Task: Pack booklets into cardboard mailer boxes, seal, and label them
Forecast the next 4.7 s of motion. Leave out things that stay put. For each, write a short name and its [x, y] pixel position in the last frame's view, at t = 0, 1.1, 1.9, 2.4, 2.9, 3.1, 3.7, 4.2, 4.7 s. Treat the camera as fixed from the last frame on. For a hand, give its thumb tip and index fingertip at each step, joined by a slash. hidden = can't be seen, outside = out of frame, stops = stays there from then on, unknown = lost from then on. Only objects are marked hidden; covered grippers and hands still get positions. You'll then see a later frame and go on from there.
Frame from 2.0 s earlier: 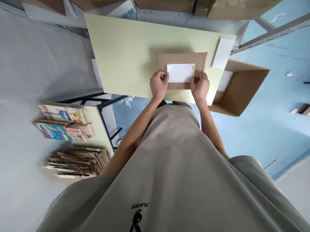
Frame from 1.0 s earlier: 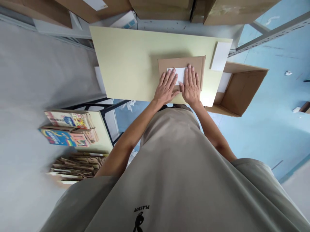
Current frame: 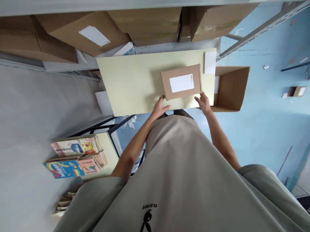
small brown cardboard mailer box: [182, 82] [178, 92] [245, 87] [220, 83] [214, 77] [214, 77] hidden hidden hidden
white shipping label: [182, 83] hidden [241, 80] hidden hidden hidden hidden hidden hidden
left hand: [170, 105]/[164, 94] [162, 92]/[160, 93] [228, 90]/[226, 90] unknown
right hand: [194, 95]/[196, 88] [196, 96]/[193, 94] [249, 90]/[249, 93] [225, 82]/[223, 85] [226, 86]/[221, 86] [236, 85]/[228, 84] [178, 107]/[168, 95] [87, 168]/[89, 154] [57, 183]/[70, 169]

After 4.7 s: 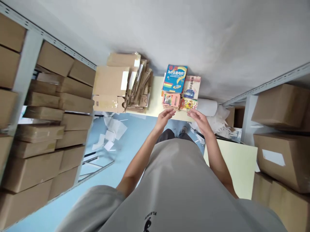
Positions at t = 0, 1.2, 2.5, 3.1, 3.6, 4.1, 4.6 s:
small pink booklet: [171, 100] [172, 102] [243, 188] [251, 200] [264, 225] [263, 221] [276, 229]
left hand: [174, 112]/[174, 109] [168, 108]/[169, 107] [237, 187]/[227, 176] [250, 210]/[237, 193] [255, 219]/[251, 201] [259, 219]/[247, 203] outside/[250, 222]
right hand: [190, 113]/[188, 110] [178, 108]/[179, 108] [251, 201]/[258, 198] [250, 204]/[248, 198] outside/[249, 218] outside/[259, 216] outside/[261, 215]

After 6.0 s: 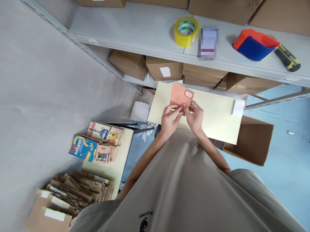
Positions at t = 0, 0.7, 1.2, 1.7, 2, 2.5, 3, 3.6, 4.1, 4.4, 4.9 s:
small pink booklet: [181, 97] [181, 103] [178, 97] [177, 103] [178, 102] [175, 101] [175, 102] [173, 106] [179, 95] [169, 110] [163, 94]
left hand: [181, 111]/[182, 107] [175, 109]/[175, 109] [177, 110]/[179, 108] [171, 107]/[170, 109] [172, 106]/[168, 104] [169, 105]/[164, 102] [165, 102]/[166, 108] [160, 101]/[167, 101] [180, 106]/[183, 105] [166, 108]/[166, 108] [157, 99]/[161, 96]
right hand: [181, 104]/[180, 102] [184, 101]/[181, 99] [174, 108]/[174, 102] [185, 104]/[181, 101] [186, 103]/[181, 101] [183, 103]/[182, 97] [183, 103]/[183, 107] [183, 103]/[183, 106] [170, 99]/[171, 102] [172, 109]/[175, 111] [168, 95]/[169, 95]

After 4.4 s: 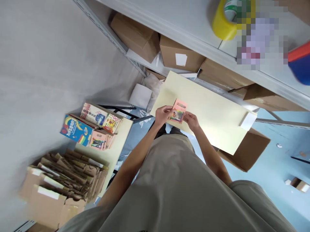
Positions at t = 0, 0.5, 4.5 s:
small pink booklet: [178, 111] [173, 88] hidden
left hand: [175, 109]/[174, 108] [165, 93]/[170, 89] [205, 117]/[230, 110]
right hand: [182, 111]/[183, 112] [178, 91]/[179, 91] [289, 44]/[242, 53]

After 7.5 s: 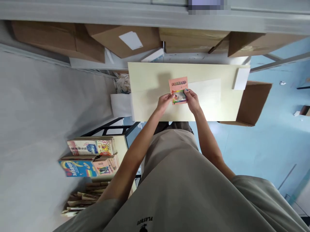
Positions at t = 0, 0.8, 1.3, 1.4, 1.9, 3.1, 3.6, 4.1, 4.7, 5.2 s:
small pink booklet: [179, 90] [199, 95] [198, 95] [197, 95] [198, 94] [198, 94] [195, 97] [187, 99] [188, 100] [190, 99]
white foam wrapping sheet: [186, 98] [175, 100] [175, 98] [175, 99] [170, 101] [167, 101] [163, 103] [160, 103] [162, 104] [163, 105]
left hand: [176, 93]/[175, 97] [195, 98]/[193, 102] [194, 97]/[193, 99] [193, 97]/[192, 98] [192, 97]/[192, 99] [204, 104]/[195, 99] [198, 105]/[194, 102] [188, 110]/[190, 112] [195, 110]/[195, 113] [134, 107]/[132, 107]
right hand: [186, 88]/[183, 93] [209, 96]/[207, 96] [213, 97]/[212, 98] [213, 97]/[212, 98] [193, 99]/[193, 102] [197, 88]/[199, 84] [190, 92]/[194, 89] [186, 88]/[187, 85] [187, 87]/[187, 86] [184, 103]/[186, 93]

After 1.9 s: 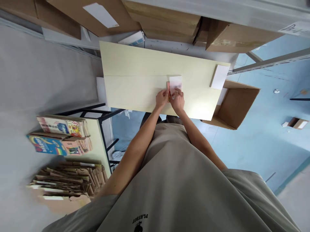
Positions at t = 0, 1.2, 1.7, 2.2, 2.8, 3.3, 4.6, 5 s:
small pink booklet: [174, 89] [174, 88] [170, 92] [163, 92] [164, 93] [166, 93] [164, 89] [164, 94]
white foam wrapping sheet: [145, 92] [141, 91] [137, 92] [135, 92] [138, 94] [138, 95] [157, 93] [164, 93]
left hand: [169, 91]/[168, 94] [179, 101]/[172, 93] [172, 100]/[171, 97] [164, 104]/[166, 107] [169, 105]/[171, 108] [107, 93]/[107, 92] [144, 104]/[147, 94] [150, 86]/[156, 80]
right hand: [169, 94]/[170, 96] [173, 82]/[177, 79] [165, 85]/[171, 82] [163, 80]/[166, 78] [165, 80]/[166, 78] [160, 97]/[164, 86] [159, 97]/[158, 87] [177, 81]/[175, 67]

